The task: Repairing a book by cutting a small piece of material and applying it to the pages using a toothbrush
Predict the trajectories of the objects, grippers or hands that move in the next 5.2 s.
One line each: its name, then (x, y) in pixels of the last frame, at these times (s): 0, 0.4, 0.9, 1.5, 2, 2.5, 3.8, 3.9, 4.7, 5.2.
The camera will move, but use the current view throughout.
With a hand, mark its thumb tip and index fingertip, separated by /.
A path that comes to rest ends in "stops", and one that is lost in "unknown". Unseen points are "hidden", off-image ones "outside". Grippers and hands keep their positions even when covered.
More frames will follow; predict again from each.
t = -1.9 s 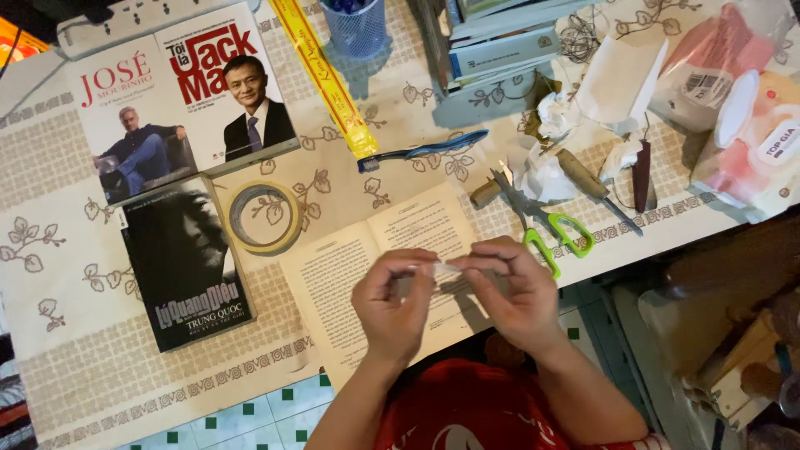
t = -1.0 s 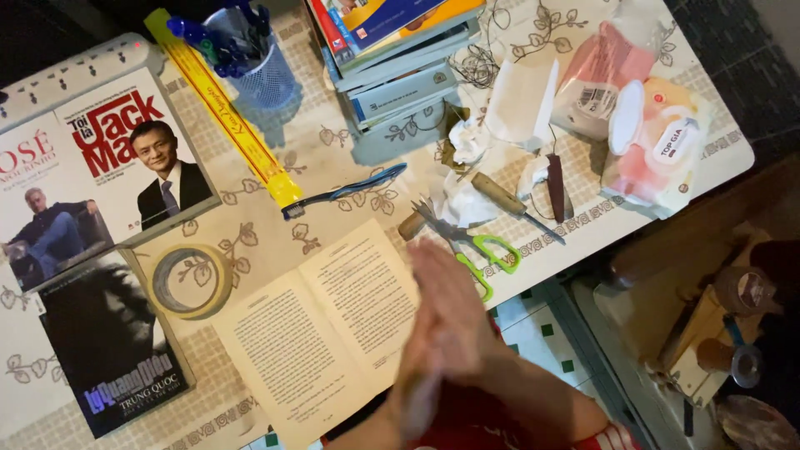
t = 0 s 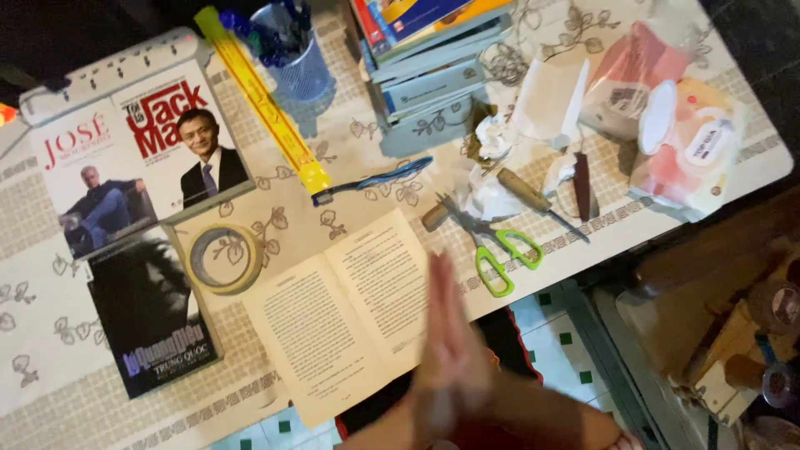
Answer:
roll of masking tape: (225, 257) (225, 257) (225, 257) (225, 257) (225, 257) (225, 257) (219, 241) (223, 240) (320, 299) (327, 309)
small crumpled white tissue: (492, 136) (492, 136) (492, 136) (486, 139) (526, 114) hidden hidden hidden hidden hidden
larger crumpled white tissue: (490, 196) (490, 196) (490, 196) (490, 196) (490, 196) (485, 177) (498, 139) stops
left hand: (427, 313)/(434, 254) (383, 322)/(376, 245) (379, 340)/(379, 300) (294, 372)/(285, 401) (239, 389)/(220, 431) (236, 390)/(226, 429) (245, 264)/(237, 262) (240, 270)/(225, 263) (353, 339)/(341, 340) (363, 347)/(355, 337)
right hand: (433, 316)/(432, 265) (418, 351)/(414, 303) (446, 299)/(428, 313) (501, 137)/(494, 127) (525, 123)/(521, 114) (501, 174)/(509, 190) (581, 168)/(561, 113) (581, 142)/(564, 104) (358, 327)/(356, 308) (377, 319)/(383, 314)

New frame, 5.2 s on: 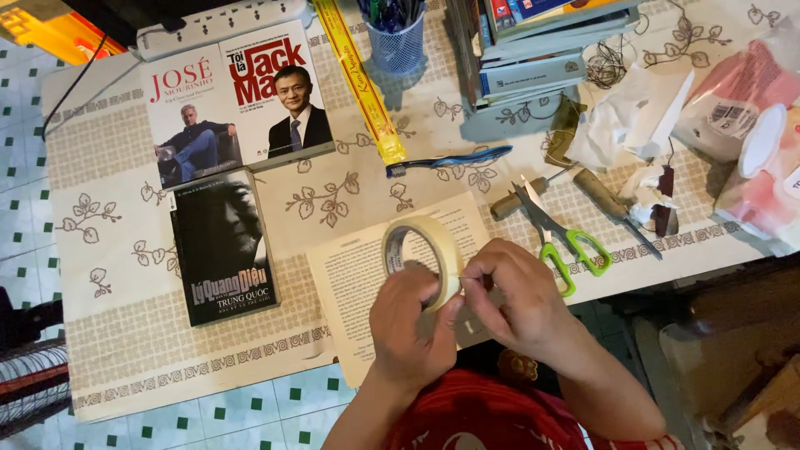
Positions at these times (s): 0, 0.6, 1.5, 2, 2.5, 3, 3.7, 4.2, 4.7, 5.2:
roll of masking tape: (421, 260) (437, 269) (481, 317) (477, 298) (503, 293) (502, 287) (493, 280) (498, 285) stops
green-handled scissors: (554, 230) (554, 230) (554, 230) (554, 230) (554, 230) (554, 232) (602, 276) (579, 274) (568, 269) (567, 265)
left hand: (455, 300)/(442, 293) (451, 298)/(425, 265) (497, 321)/(494, 304) (490, 296)/(493, 277) (502, 281)/(504, 268) (487, 271)/(497, 243) (503, 271)/(508, 234) (509, 278)/(516, 243) stops
right hand: (465, 280)/(470, 277) (475, 302)/(481, 313) (506, 305)/(510, 318) (503, 274)/(505, 279) (508, 255)/(508, 253) (566, 274)/(587, 245) (618, 306)/(615, 268) (596, 306)/(600, 268) (597, 284)/(595, 267) (602, 278)/(594, 260)

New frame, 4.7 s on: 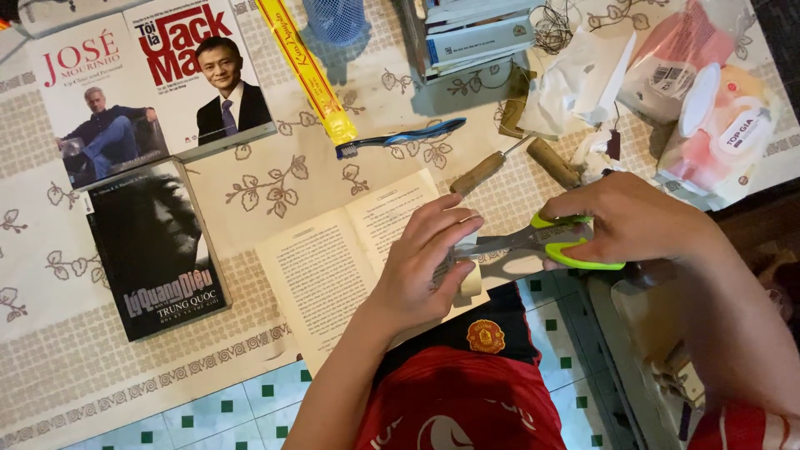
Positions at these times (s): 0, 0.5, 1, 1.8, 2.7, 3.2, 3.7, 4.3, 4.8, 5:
roll of masking tape: (460, 271) (458, 272) (468, 271) (285, 189) (270, 205) stops
green-handled scissors: (528, 243) (526, 239) (533, 237) (563, 249) (476, 277) (478, 237) (494, 221) (490, 253) (457, 314) (451, 320)
strip of masking tape: hidden (463, 238) (474, 231) (234, 102) (398, 235) (423, 255) (442, 267) (404, 256) stops
left hand: (473, 260)/(479, 224) (473, 260)/(475, 221) (487, 277)/(467, 212) (318, 200)/(260, 110) (406, 247)/(389, 239) (432, 279)/(417, 262) (427, 278)/(427, 267) (406, 272)/(389, 253) stops
right hand: (556, 255)/(553, 238) (561, 249)/(552, 231) (561, 251)/(550, 223) (565, 276)/(571, 240) (455, 300)/(455, 274) (432, 258)/(451, 235) (446, 255)/(460, 225) (468, 284)/(458, 248) (467, 347)/(420, 281) (459, 352)/(416, 287)

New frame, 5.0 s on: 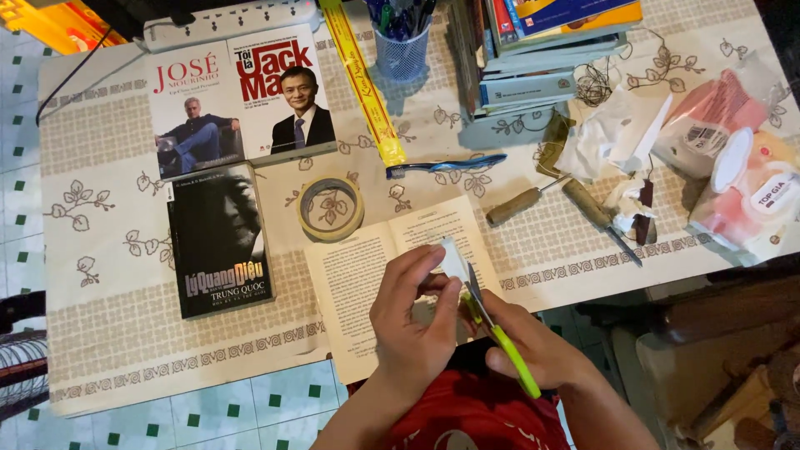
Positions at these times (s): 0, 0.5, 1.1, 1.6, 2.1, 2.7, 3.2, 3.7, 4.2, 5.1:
green-handled scissors: (490, 320) (481, 322) (475, 319) (473, 316) (472, 315) (474, 311) (481, 317) (474, 314) (472, 311) (477, 319)
strip of masking tape: (452, 260) (447, 260) (444, 260) (440, 258) (435, 257) (430, 253) (433, 255) (427, 257) stops
left hand: (452, 279)/(442, 254) (449, 283)/(440, 255) (446, 283)/(435, 253) (443, 283)/(436, 254) (442, 282)/(430, 252) (434, 281)/(406, 246) (431, 280)/(401, 244) (425, 282)/(392, 247) stops
right hand: (492, 354)/(451, 297) (479, 355)/(448, 307) (472, 345)/(461, 330) (468, 344)/(464, 334) (464, 345)/(464, 333) (465, 338)/(470, 330) (483, 343)/(479, 339) (471, 339)/(471, 337) (465, 336)/(473, 333) (484, 353)/(472, 339)

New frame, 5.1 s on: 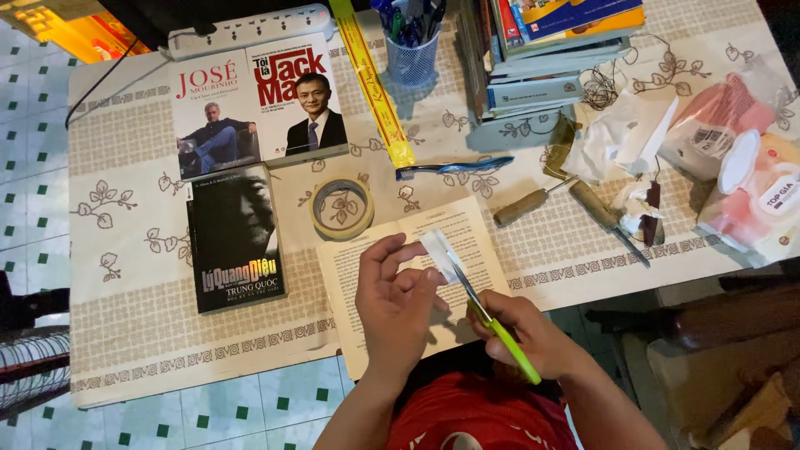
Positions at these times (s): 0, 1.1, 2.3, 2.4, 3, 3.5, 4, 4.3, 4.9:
green-handled scissors: (485, 312) (488, 295) (484, 318) (482, 318) (477, 308) (477, 306) (474, 295) (476, 285) (480, 280)
strip of masking tape: (439, 255) (433, 262) (441, 268) (441, 269) (445, 277) (447, 276) (445, 267) (418, 246) (406, 195)
left hand: (435, 273)/(405, 243) (419, 270)/(397, 243) (430, 273)/(408, 252) (432, 273)/(408, 252) (435, 273)/(412, 251) (437, 272)/(414, 250) (437, 271)/(417, 249) (437, 263)/(421, 238) (429, 252)/(431, 253)
right hand: (492, 344)/(479, 333) (501, 329)/(463, 317) (483, 346)/(481, 340) (478, 345)/(484, 339) (469, 336)/(477, 331) (468, 335)/(475, 327) (465, 326)/(485, 322) (466, 316)/(488, 306) (482, 308)/(503, 286)

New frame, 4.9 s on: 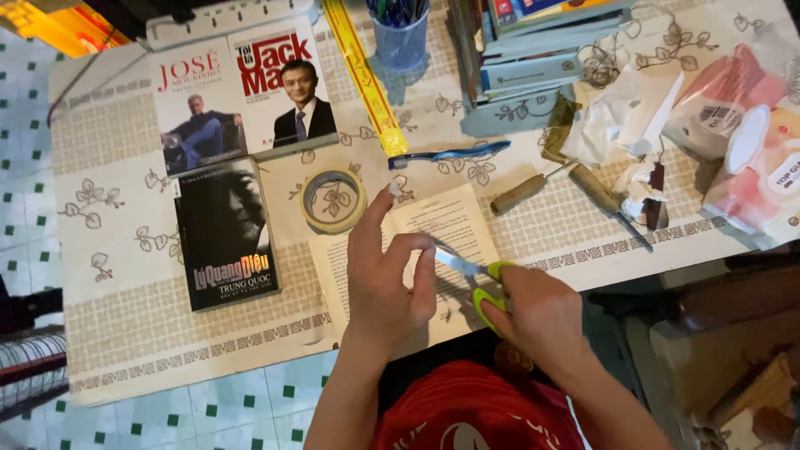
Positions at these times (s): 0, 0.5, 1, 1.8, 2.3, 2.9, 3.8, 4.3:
green-handled scissors: (478, 273) (513, 252) (558, 240) (552, 209) stops
strip of masking tape: (395, 189) (391, 180) (312, 227) (365, 234) (336, 206) (210, 272) hidden hidden
strip of masking tape: (448, 259) (432, 268) (366, 294) (401, 288) (459, 300) (498, 242) (440, 216) hidden
left hand: (421, 247)/(423, 249) (417, 232)/(417, 233) (338, 269)/(348, 267) (389, 276)/(385, 282) (418, 250)/(376, 201) (263, 255)/(232, 227) (301, 213)/(267, 194) (292, 219)/(252, 196)
right hand: (479, 300)/(501, 278) (514, 275)/(540, 255) (569, 258)/(584, 237) (410, 295)/(405, 289) (451, 303)/(462, 285) (464, 289)/(506, 240) (417, 273)/(442, 215) (351, 203)/(374, 140)

